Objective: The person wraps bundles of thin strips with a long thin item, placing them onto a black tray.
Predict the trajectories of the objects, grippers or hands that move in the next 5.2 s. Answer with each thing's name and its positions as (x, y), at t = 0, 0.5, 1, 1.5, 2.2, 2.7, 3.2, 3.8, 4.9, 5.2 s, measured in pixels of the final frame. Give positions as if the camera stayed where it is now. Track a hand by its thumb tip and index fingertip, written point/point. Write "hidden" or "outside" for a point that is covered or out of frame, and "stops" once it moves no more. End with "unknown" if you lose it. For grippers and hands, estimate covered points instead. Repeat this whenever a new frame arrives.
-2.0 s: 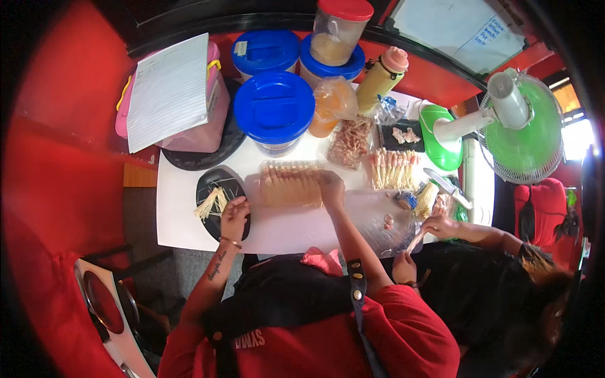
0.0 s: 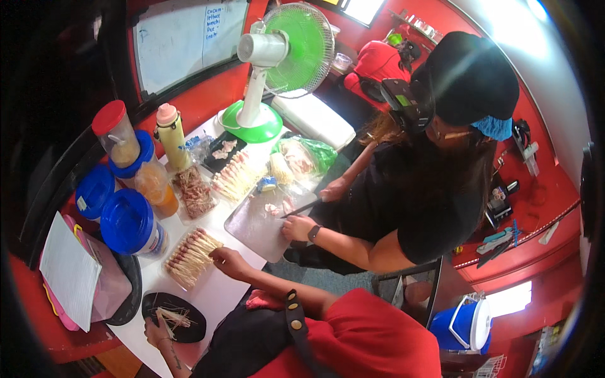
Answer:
small enoki mushroom bundle: hidden hidden (174, 315) (174, 315) (171, 316) (168, 318) (165, 318) (161, 321) (189, 304) (225, 278)
enoki mushroom bundle: (169, 319) (170, 319) (171, 323) (170, 332) (175, 332) (175, 334) (169, 330) stops
left hand: (160, 319)/(149, 318) (165, 322)/(158, 320) (167, 318)/(164, 318) (165, 321)/(163, 320) (169, 317)/(163, 311) (165, 316)/(166, 315) (163, 316)/(162, 312) (156, 318)/(157, 315) (184, 297)/(189, 291) (219, 269)/(225, 265)
right hand: (215, 261)/(211, 256) (216, 256)/(213, 252) (207, 280)/(202, 277) (167, 308)/(166, 304) (169, 313)/(168, 308) (168, 315)/(165, 308) (164, 313)/(162, 308) (163, 308)/(165, 305) (186, 294)/(183, 295) (221, 266)/(218, 269)

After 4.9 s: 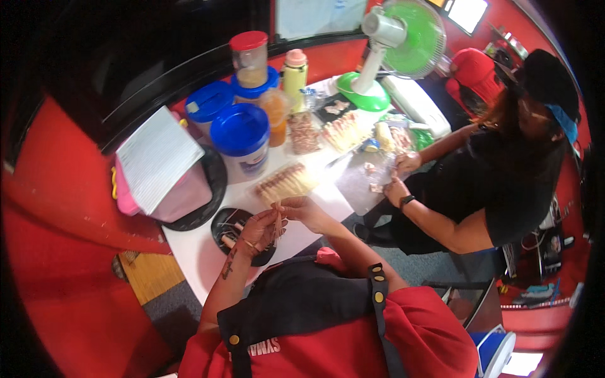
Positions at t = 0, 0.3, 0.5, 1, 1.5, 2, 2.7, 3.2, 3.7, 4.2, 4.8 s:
small enoki mushroom bundle: (278, 218) (321, 207) (341, 195) (348, 190) (354, 185) stops
thin bacon strip: hidden hidden hidden hidden hidden hidden hidden hidden (308, 128) (315, 123) (323, 124)
left hand: (274, 212)/(280, 210) (318, 199)/(323, 198) (325, 195)/(329, 195) (281, 198)/(282, 192) (274, 204)/(274, 200) (272, 200)/(272, 194) (258, 223)/(257, 219) (254, 254)/(250, 250) (251, 250)/(248, 246) (250, 246)/(248, 240) (294, 188)/(286, 177)
right hand: (281, 207)/(275, 209) (322, 195)/(318, 198) (340, 186)/(338, 189) (348, 182)/(348, 183) (355, 178)/(355, 175) (351, 173)/(349, 169) (311, 138)/(308, 140) (298, 135)/(298, 136) (303, 129)/(306, 129) (313, 117)/(313, 120) (328, 123)/(322, 123)

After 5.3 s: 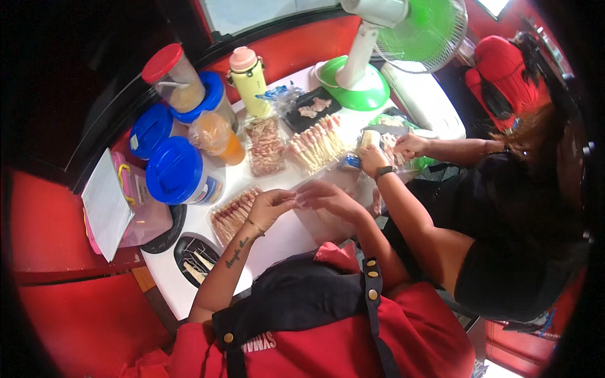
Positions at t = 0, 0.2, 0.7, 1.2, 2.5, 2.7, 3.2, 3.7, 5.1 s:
small enoki mushroom bundle: (319, 214) (319, 213) (318, 211) (330, 214) (309, 219) (309, 220) (311, 215) stops
thin bacon strip: (296, 198) (293, 199) (263, 222) (308, 213) (316, 209) stops
left hand: (293, 204)/(295, 197) (289, 205)/(289, 201) (259, 223)/(261, 219) (303, 212)/(304, 209) (302, 218)/(303, 219) (303, 217)/(303, 218) (304, 218)/(305, 212) (305, 218)/(306, 214) (307, 208)/(307, 210)
right hand: (309, 205)/(300, 196) (318, 205)/(319, 199) (320, 215)/(322, 212) (329, 207)/(331, 212) (311, 220)/(311, 216) (312, 222)/(311, 218) (313, 221)/(312, 217) (313, 224)/(313, 218) (312, 219)/(317, 216)

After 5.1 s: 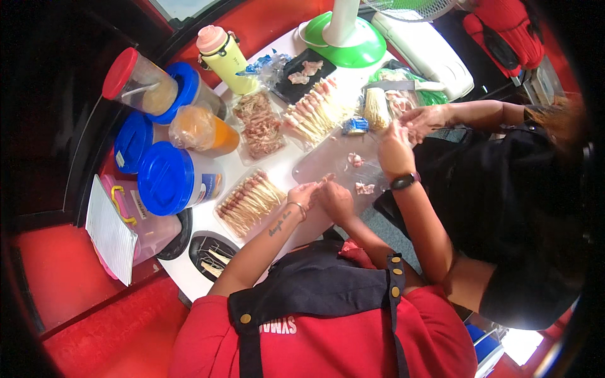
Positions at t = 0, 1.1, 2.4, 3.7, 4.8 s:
small enoki mushroom bundle: (322, 187) (322, 190) (317, 190) (307, 193) (297, 200)
thin bacon strip: (326, 180) (324, 183) (314, 185) (305, 187) (293, 195)
left hand: (316, 183)/(316, 184) (318, 182)/(321, 179) (308, 189)/(310, 188) (300, 188)/(302, 184) (283, 193)/(290, 188)
right hand: (323, 193)/(328, 189) (322, 190)/(320, 187) (319, 188)/(315, 187) (308, 192)/(307, 193) (296, 197)/(293, 203)

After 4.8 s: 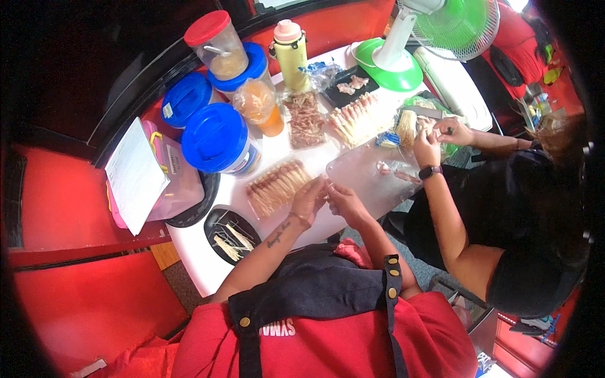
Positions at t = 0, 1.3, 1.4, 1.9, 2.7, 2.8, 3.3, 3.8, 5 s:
small enoki mushroom bundle: (330, 190) (324, 198) (324, 198) (317, 190) (307, 173) (304, 174) (301, 173) (298, 175) (296, 180)
thin bacon strip: (328, 184) (320, 188) (318, 187) (313, 185) (302, 167) (299, 166) (297, 166) (294, 169) (289, 171)
left hand: (320, 180)/(325, 178) (317, 187)/(316, 185) (315, 185)/(313, 185) (309, 182)/(312, 185) (156, 280)/(160, 258) (168, 361)/(151, 361) outside outside (201, 247)/(202, 241)
right hand: (330, 186)/(325, 192) (326, 186)/(320, 184) (321, 187)/(316, 185) (314, 188)/(312, 185) (303, 165)/(304, 162) (300, 165)/(300, 162) (298, 166)/(300, 164) (297, 167)/(296, 162) (232, 234)/(236, 230)

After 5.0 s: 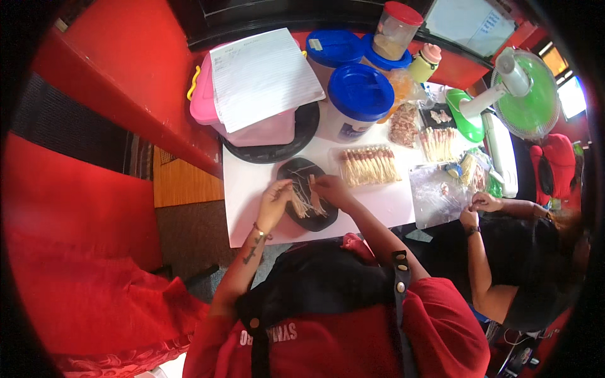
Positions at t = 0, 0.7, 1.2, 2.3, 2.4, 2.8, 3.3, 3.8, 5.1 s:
enoki mushroom bundle: (315, 195) (318, 200) (318, 199) (292, 186) (286, 188) (261, 197) (292, 198) (361, 184) (431, 184)
left hand: (288, 185)/(291, 180) (315, 182)/(317, 181) (316, 177)/(318, 180) (275, 167)/(278, 168) (269, 168)/(272, 168) (247, 180)/(250, 179) (281, 181)/(285, 177) (355, 172)/(357, 170) (398, 163)/(399, 156)
right hand: (314, 188)/(317, 187) (323, 189)/(322, 185) (319, 185)/(323, 181) (334, 174)/(327, 178) (339, 172)/(331, 177) (306, 190)/(309, 191) (310, 192)/(309, 187) (358, 187)/(365, 173) (425, 176)/(424, 173)

